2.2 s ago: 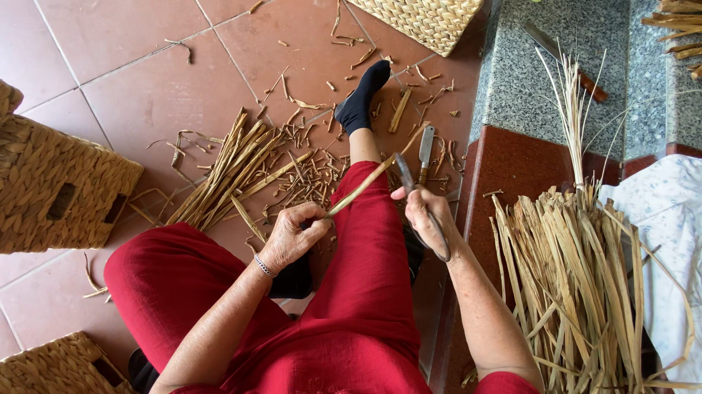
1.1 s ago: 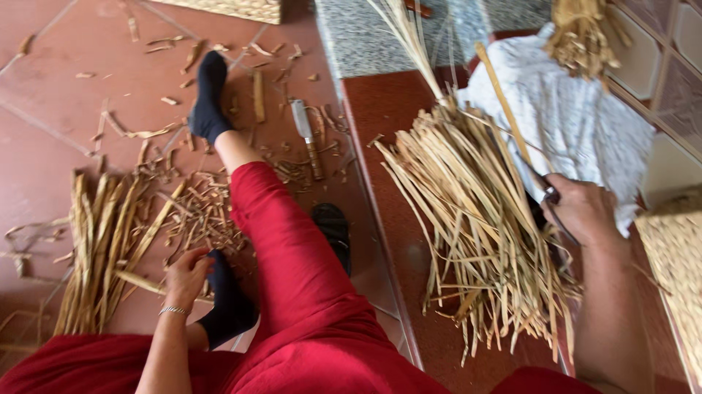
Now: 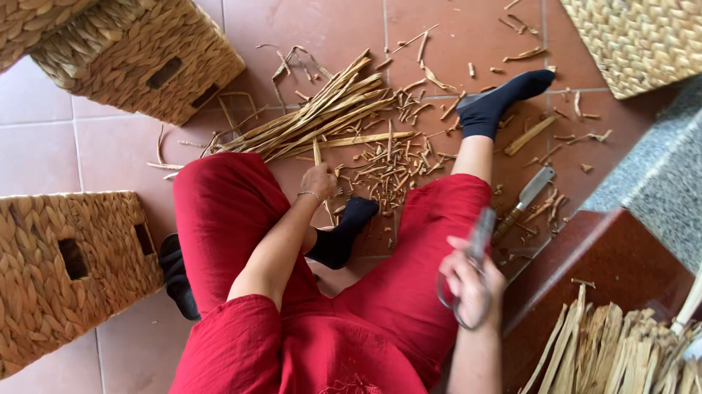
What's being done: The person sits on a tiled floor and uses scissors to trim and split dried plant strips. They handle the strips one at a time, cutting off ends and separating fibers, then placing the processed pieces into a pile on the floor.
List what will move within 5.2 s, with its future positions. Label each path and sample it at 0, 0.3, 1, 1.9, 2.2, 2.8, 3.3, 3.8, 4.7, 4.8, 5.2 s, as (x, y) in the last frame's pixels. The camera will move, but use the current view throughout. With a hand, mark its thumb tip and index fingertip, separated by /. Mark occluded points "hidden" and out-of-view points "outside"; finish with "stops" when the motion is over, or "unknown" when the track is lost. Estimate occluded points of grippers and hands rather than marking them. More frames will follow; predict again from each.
metal scissors: (472, 266) (401, 223) (432, 233) (459, 291) (453, 300) (462, 278) (548, 274) (645, 276) (679, 299) (637, 295) (476, 317)
dried plant strip: (320, 173) (320, 175) (356, 209) (399, 296) (401, 305) (387, 292) (439, 314) (484, 311) (494, 291) (464, 302) (446, 305)
left hand: (335, 171)/(333, 168) (326, 163)/(308, 143) (385, 191)/(379, 192) (436, 254)/(443, 240) (450, 247)/(451, 240) (436, 238)/(442, 235) (436, 273)/(432, 281) (423, 291)/(412, 303) (371, 262)/(393, 266) (372, 249)/(400, 250) (417, 258)/(415, 264)
right hand: (459, 257)/(455, 243) (386, 211)/(385, 211) (433, 218)/(417, 217) (454, 284)/(455, 253) (453, 296)/(442, 261) (457, 269)/(445, 251) (530, 250)/(522, 255) (638, 252)/(633, 257) (687, 276)/outside (639, 268)/(675, 278) (458, 315)/(463, 273)

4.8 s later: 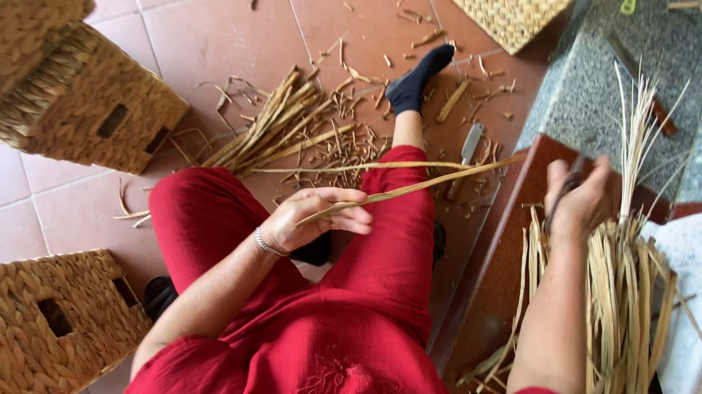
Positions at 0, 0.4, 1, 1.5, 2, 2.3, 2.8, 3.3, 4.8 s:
metal scissors: (567, 188) (438, 237) (449, 227) (464, 233) outside outside (614, 360) (416, 210) (418, 181)
dried plant strip: (400, 192) (388, 204) (395, 202) (438, 253) (648, 312) hidden hidden hidden hidden
dried plant strip: (356, 166) (356, 166) (356, 166) (356, 166) (341, 177) (354, 182) (375, 179) (338, 188) (340, 180)
left hand: (333, 204)/(358, 201) (375, 204)/(377, 213) (375, 212)/(381, 215) (387, 249)/(409, 234) (378, 176)/(378, 155) (382, 172)/(384, 168) (378, 177)/(379, 179) (341, 189)/(338, 187) (345, 185)/(344, 179)
right hand: (560, 165)/(589, 164) (421, 237)/(418, 207) (440, 214)/(424, 218) (450, 224)/(448, 221) outside/(655, 393) outside (596, 346)/(600, 345) (410, 201)/(400, 186) (406, 171)/(398, 166)

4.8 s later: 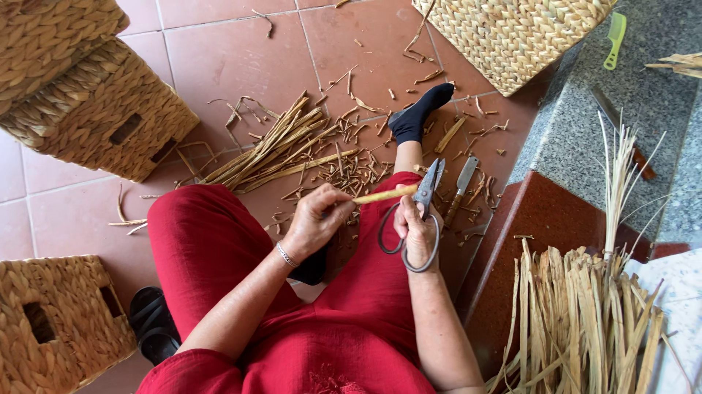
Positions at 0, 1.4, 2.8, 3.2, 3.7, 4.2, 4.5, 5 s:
metal scissors: (419, 208) (541, 168) (403, 212) (407, 219) (415, 218) (418, 227) (584, 304) outside
dried plant strip: (349, 202) (387, 226) (352, 213) (353, 215) (350, 221) (398, 236) (567, 262) hidden
left hand: (349, 207)/(348, 202) (335, 253)/(345, 254) (336, 219)/(335, 225) (336, 220)/(335, 227) (334, 221)/(334, 228) (368, 282)/(398, 260) (338, 238)/(346, 229) (327, 232)/(331, 226)
right hand: (408, 197)/(400, 193) (526, 157)/(528, 162) (405, 206)/(379, 192) (408, 214)/(382, 194) (418, 209)/(394, 211) (403, 225)/(402, 220) (559, 297)/(564, 292) outside

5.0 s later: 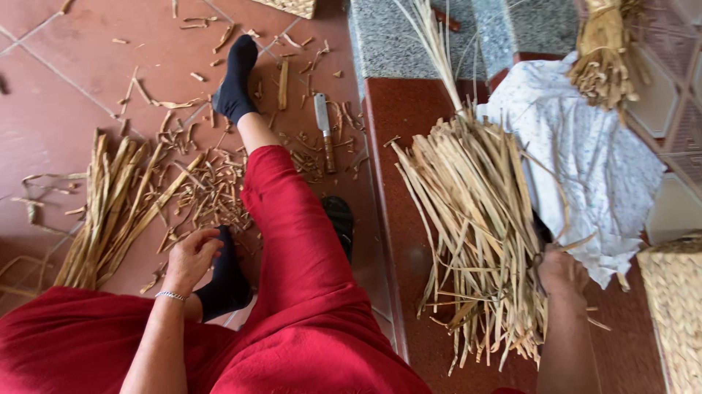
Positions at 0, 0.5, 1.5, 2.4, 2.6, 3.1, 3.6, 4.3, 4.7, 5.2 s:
metal scissors: (542, 246) (316, 177) (241, 203) (244, 189) (241, 189) (239, 181) (218, 154) (208, 191) (223, 172) (282, 111)
dried plant strip: hidden hidden hidden (97, 233) (98, 229) (148, 232) (152, 205) (147, 228) (165, 231) (220, 200)
small bunch of dried plant strips: (104, 213) (104, 213) (104, 218) (161, 209) stops
left hand: (217, 239)/(219, 230) (208, 217)/(212, 212) (130, 254)/(101, 241) (168, 227)/(165, 230) (164, 192)/(160, 182) (170, 157)/(170, 153) (173, 142)/(177, 135) (167, 164)/(179, 166) (184, 178)/(198, 181) (224, 197)/(237, 213)
right hand: (536, 255)/(545, 251) (309, 180)/(299, 171) (228, 213)/(232, 206) (226, 191)/(232, 193) (227, 184)/(227, 189) (226, 174)/(224, 179) (206, 160)/(196, 140) (189, 192)/(187, 173) (196, 170)/(198, 167) (260, 99)/(260, 102)

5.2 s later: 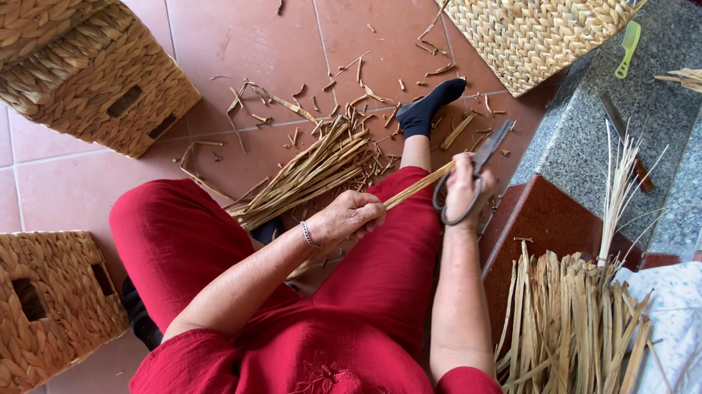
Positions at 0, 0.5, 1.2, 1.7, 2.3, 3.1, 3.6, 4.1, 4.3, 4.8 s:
metal scissors: (469, 175) (564, 185) (418, 203) (424, 193) (400, 210) outside outside (497, 339) (497, 334) (476, 330)
dried plant strip: (378, 209) (414, 212) (347, 182) (361, 195) (393, 208) hidden hidden hidden hidden hidden
dried plant strip: hidden hidden hidden hidden hidden hidden (336, 200) (398, 291) (396, 294) (382, 296)
left hand: (381, 208)/(378, 226) (336, 237)/(340, 246) (337, 179)/(338, 195) (339, 211)/(335, 216) (346, 253)/(371, 247) (302, 216)/(303, 194) (350, 193)/(348, 192) (402, 293)/(404, 290) (419, 305)/(425, 300) (434, 301)/(433, 302)
right hand: (462, 155)/(458, 157) (559, 165)/(559, 170) (416, 207)/(403, 189) (417, 185)/(406, 174) (387, 199)/(387, 197) outside outside (488, 325)/(494, 315) (477, 323)/(491, 312) (452, 311)/(470, 303)

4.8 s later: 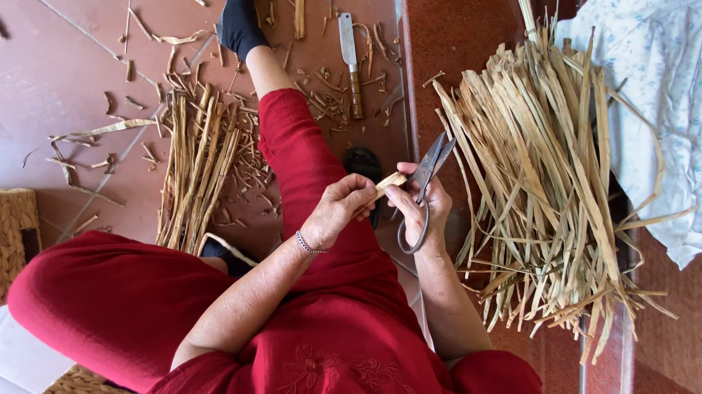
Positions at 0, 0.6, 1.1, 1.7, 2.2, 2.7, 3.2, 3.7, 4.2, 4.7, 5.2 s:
metal scissors: (423, 188) (404, 187) (389, 218) (394, 228) (419, 211) (507, 200) (659, 252) (603, 351) (540, 328) (594, 312) (577, 340)
dried plant strip: (318, 224) (320, 221) (321, 215) (330, 216) (340, 218) (402, 210) (453, 229) (498, 164) (574, 202) (537, 191) (574, 230)
left hand: (371, 190)/(374, 191) (373, 185)/(378, 178) (366, 175)/(367, 173) (381, 186)/(383, 190) (386, 192)/(392, 193) (407, 214)/(398, 229) (399, 238)/(393, 250) (473, 115)/(500, 106) (529, 200)/(554, 211) (496, 180)/(507, 191) (539, 212)/(572, 227)
right hand: (390, 188)/(403, 166) (380, 185)/(389, 163) (381, 212)/(380, 186) (388, 219)/(387, 201) (408, 197)/(399, 198) (493, 180)/(487, 191) (661, 226)/(662, 226) (607, 336)/(590, 336) (541, 327)/(538, 302) (620, 321)/(597, 275) (582, 322)/(578, 305)

